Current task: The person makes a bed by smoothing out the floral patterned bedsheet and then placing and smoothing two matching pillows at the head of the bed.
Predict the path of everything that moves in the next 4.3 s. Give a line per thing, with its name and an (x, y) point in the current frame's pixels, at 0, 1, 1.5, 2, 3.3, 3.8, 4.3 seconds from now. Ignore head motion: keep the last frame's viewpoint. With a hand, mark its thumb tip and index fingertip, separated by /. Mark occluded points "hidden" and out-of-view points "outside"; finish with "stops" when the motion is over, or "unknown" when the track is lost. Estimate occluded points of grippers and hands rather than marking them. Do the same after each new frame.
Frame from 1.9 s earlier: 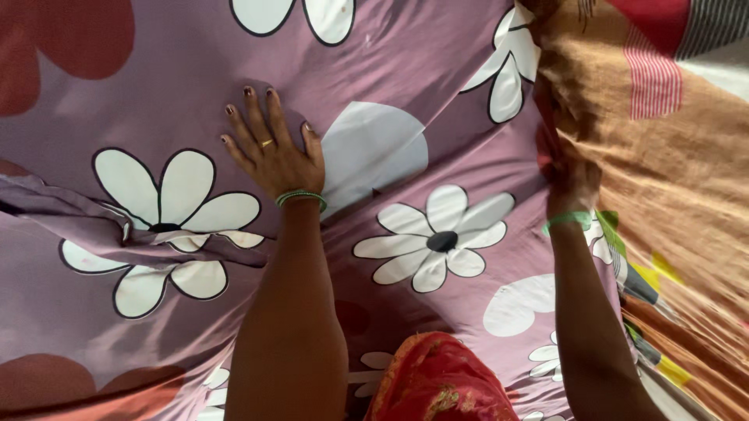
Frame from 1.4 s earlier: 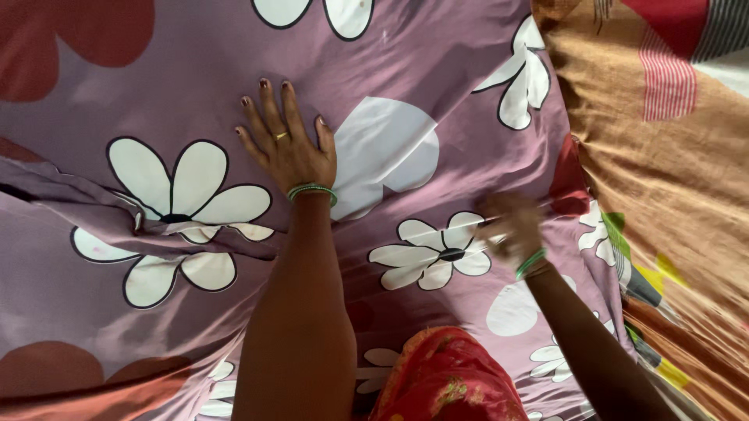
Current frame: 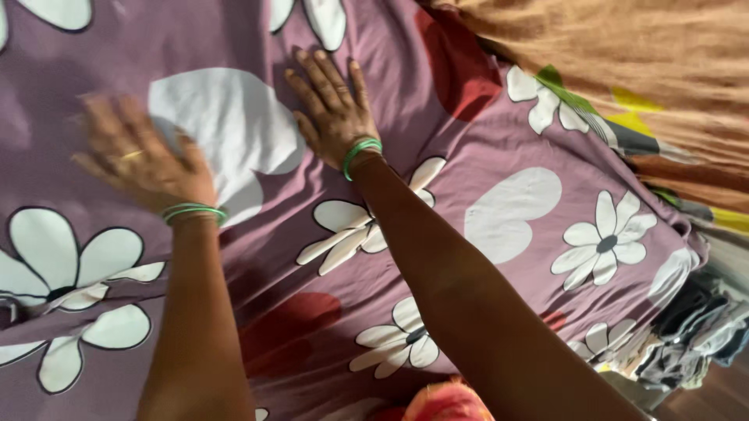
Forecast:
purple floral bedsheet: (328, 210) (352, 219) (356, 226) (354, 220) (348, 220) (345, 221) (349, 227)
left hand: (175, 122)/(115, 88) (280, 122)/(260, 83) (282, 122)/(260, 85) (280, 124)/(260, 85) (287, 127)/(256, 88) (289, 123)/(251, 87) (285, 121)/(247, 83)
right hand: (296, 115)/(290, 70) (501, 164)/(505, 152) (548, 189)/(546, 191) (558, 101)/(560, 87) (410, 48)/(412, 39) (418, 73)/(424, 69) (395, 151)/(399, 127)

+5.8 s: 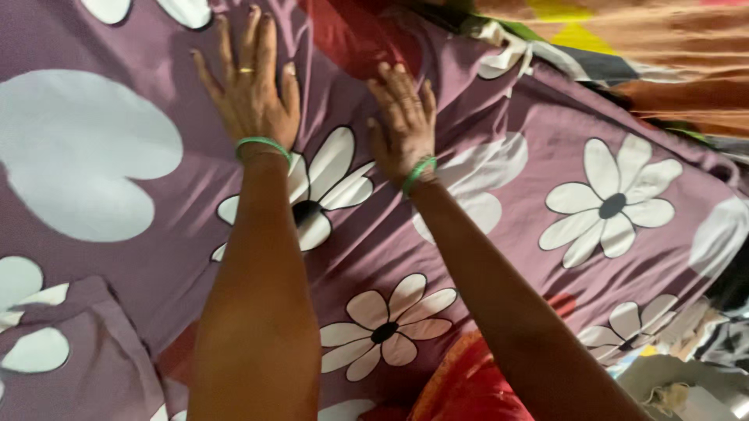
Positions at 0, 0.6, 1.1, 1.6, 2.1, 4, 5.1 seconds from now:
purple floral bedsheet: (339, 210) (337, 228) (342, 225) (346, 233) (344, 227) (451, 230) (459, 228)
left hand: (288, 63)/(266, 11) (285, 64)/(266, 17) (282, 68)/(264, 18) (280, 65)/(261, 12) (288, 64)/(269, 12) (481, 126)/(491, 91) (482, 124)/(492, 90)
right hand: (374, 114)/(373, 78) (508, 188)/(490, 177) (573, 144)/(585, 131) (631, 160)/(627, 152) (495, 89)/(499, 78) (633, 190)/(662, 175) (639, 203)/(651, 187)

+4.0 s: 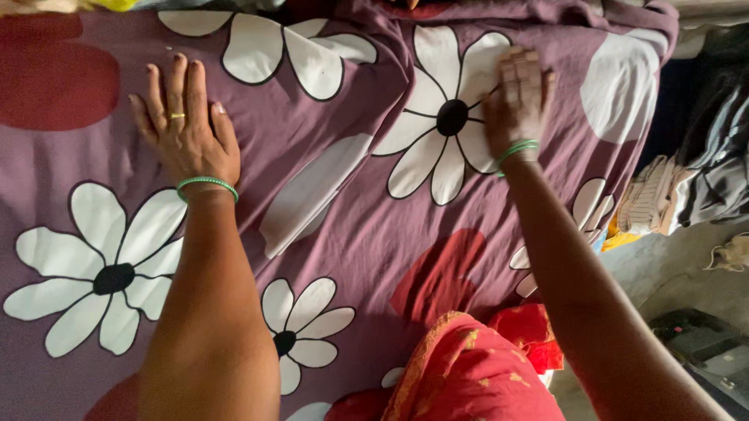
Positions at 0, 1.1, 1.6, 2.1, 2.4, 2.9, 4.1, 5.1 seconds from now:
purple floral bedsheet: (304, 216) (294, 216) (299, 217) (296, 211) (300, 214) (301, 221) (347, 224) (363, 203)
left hand: (217, 106)/(196, 64) (215, 105)/(193, 63) (220, 107)/(198, 64) (218, 107)/(195, 64) (221, 109)/(198, 67) (219, 110)/(196, 65) (261, 104)/(239, 64) (397, 84)/(388, 47)
right hand: (485, 83)/(503, 52) (482, 101)/(481, 77) (508, 103)/(502, 89) outside (591, 18)/outside (474, 38)/(456, 21) (544, 164)/(570, 148) (669, 158)/(671, 157)

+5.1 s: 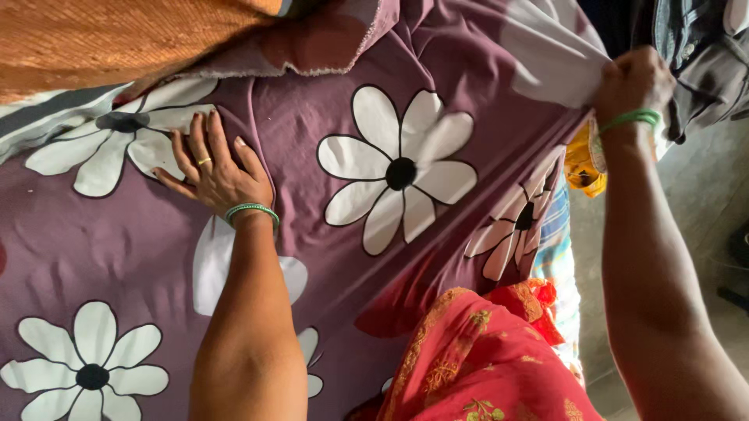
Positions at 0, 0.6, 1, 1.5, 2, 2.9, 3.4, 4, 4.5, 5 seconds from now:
purple floral bedsheet: (304, 234) (298, 238) (299, 230) (301, 230) (289, 231) (289, 248) (300, 254) (270, 262) (249, 261) (309, 249)
left hand: (239, 139)/(212, 110) (240, 140)/(212, 110) (238, 138)/(213, 110) (239, 140)/(211, 110) (236, 142)/(213, 109) (234, 140)/(210, 110) (227, 138)/(201, 113) (173, 134)/(161, 137) (122, 133)/(106, 139) (309, 180)/(286, 147)
right hand: (617, 82)/(617, 82) outside (505, 18)/outside (339, 37)/(354, 26) (341, 96)/(322, 90) (349, 186)/(333, 171) (316, 151)/(301, 133) (277, 104)/(274, 75) (283, 101)/(274, 76) (281, 100)/(279, 65)

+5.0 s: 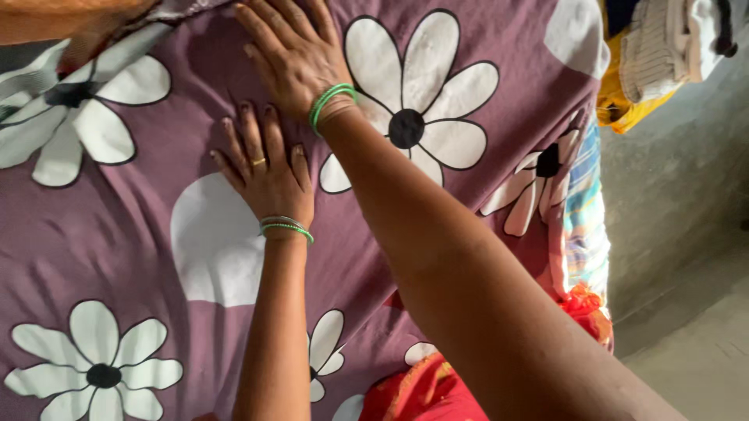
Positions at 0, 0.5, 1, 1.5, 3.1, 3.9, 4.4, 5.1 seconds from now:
purple floral bedsheet: (310, 222) (342, 220) (279, 280) (282, 318) (271, 272) (324, 272) (340, 245) (294, 330)
left hand: (299, 142)/(266, 105) (292, 142)/(263, 101) (300, 143)/(270, 110) (298, 144)/(275, 116) (116, 119)/(73, 108) (275, 206)/(232, 194) (274, 203)/(229, 191) (273, 210)/(228, 197)
right hand: (250, 46)/outside (379, 57)/(393, 12) (463, 93)/(480, 43) (392, 159)/(391, 122) (389, 165)/(389, 123) (388, 162)/(389, 125) (432, 14)/outside (341, 216)/(335, 179)

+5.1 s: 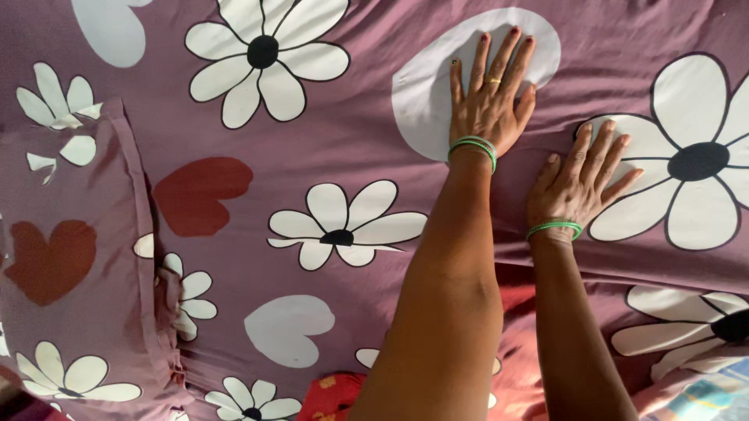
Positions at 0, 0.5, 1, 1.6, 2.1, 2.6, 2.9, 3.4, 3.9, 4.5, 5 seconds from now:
purple floral bedsheet: (392, 187) (413, 172) (433, 137) (443, 190) (420, 244) (423, 251) (418, 248) (422, 268) (437, 301) (433, 322) (427, 337)
left hand: (527, 87)/(530, 36) (367, 32)/outside outside (436, 162)/(446, 118) (412, 177)/(415, 142) (415, 177)/(417, 143) (413, 176)/(414, 141) (414, 183)/(417, 148) (459, 215)/(451, 181) (532, 326)/(550, 305) (535, 306)/(543, 297)
right hand: (555, 153)/(592, 124) (560, 154)/(595, 123) (562, 154)/(594, 124) (558, 156)/(590, 123) (562, 155)/(593, 133) (579, 183)/(590, 187) (739, 297)/outside (554, 319)/(582, 299) (555, 320)/(583, 300) (563, 327)/(586, 308) (637, 408)/outside

